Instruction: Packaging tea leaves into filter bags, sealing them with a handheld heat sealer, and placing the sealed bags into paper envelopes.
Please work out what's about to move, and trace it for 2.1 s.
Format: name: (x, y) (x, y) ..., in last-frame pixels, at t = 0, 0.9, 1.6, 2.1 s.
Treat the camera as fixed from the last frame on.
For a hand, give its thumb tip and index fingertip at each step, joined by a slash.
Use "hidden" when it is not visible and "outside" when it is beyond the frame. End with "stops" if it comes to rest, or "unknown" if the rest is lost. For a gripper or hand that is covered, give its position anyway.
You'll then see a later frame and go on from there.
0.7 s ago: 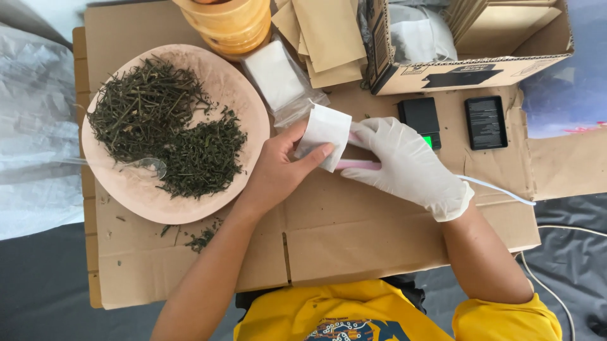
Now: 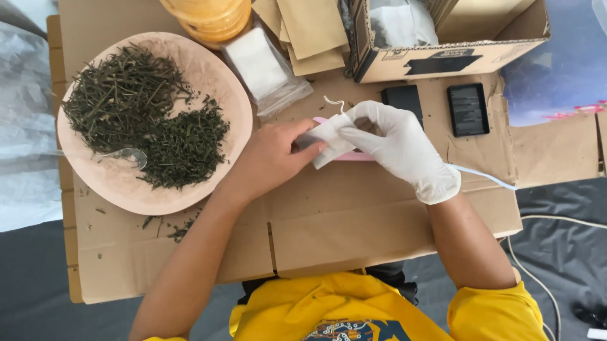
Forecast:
white tea filter bag: (329, 139) (335, 141) (335, 137) (344, 160)
brown paper envelope: (312, 25) (325, 20) (339, 25) (330, 112)
left hand: (325, 142)/(325, 130) (294, 29)/(344, 30) (327, 71)/outside (318, 155)/(299, 88)
right hand: (331, 134)/(331, 126) (352, 127)/(352, 139) (347, 115)/(349, 120) (358, 148)/(359, 57)

